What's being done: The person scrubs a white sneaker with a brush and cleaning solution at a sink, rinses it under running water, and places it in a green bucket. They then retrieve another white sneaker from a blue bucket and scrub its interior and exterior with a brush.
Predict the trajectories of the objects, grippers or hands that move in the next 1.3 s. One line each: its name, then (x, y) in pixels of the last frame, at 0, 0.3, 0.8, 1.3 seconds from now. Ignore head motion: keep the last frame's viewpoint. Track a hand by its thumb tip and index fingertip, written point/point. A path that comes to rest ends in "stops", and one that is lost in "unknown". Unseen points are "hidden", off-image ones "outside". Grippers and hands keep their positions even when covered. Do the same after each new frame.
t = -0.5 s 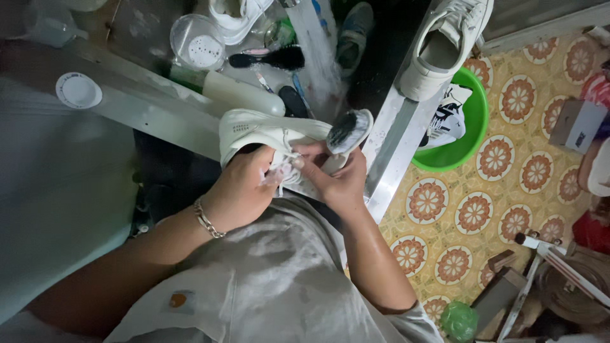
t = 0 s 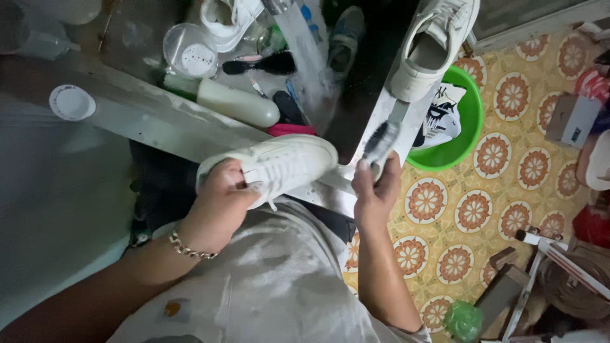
white lace-up sneaker: (270, 168) (232, 155) (212, 141) (211, 136)
white-handled brush with soapy dark bristles: (380, 147) (331, 127) hidden hidden
small dark scrub brush: (288, 108) (288, 108) (278, 104) (255, 67)
left hand: (266, 183)/(264, 172) (224, 189)/(220, 173) (199, 144)/(195, 156) (187, 144)/(218, 143)
right hand: (362, 162)/(369, 153) (327, 144)/(337, 124) (281, 113)/(291, 103) (272, 92)/(271, 71)

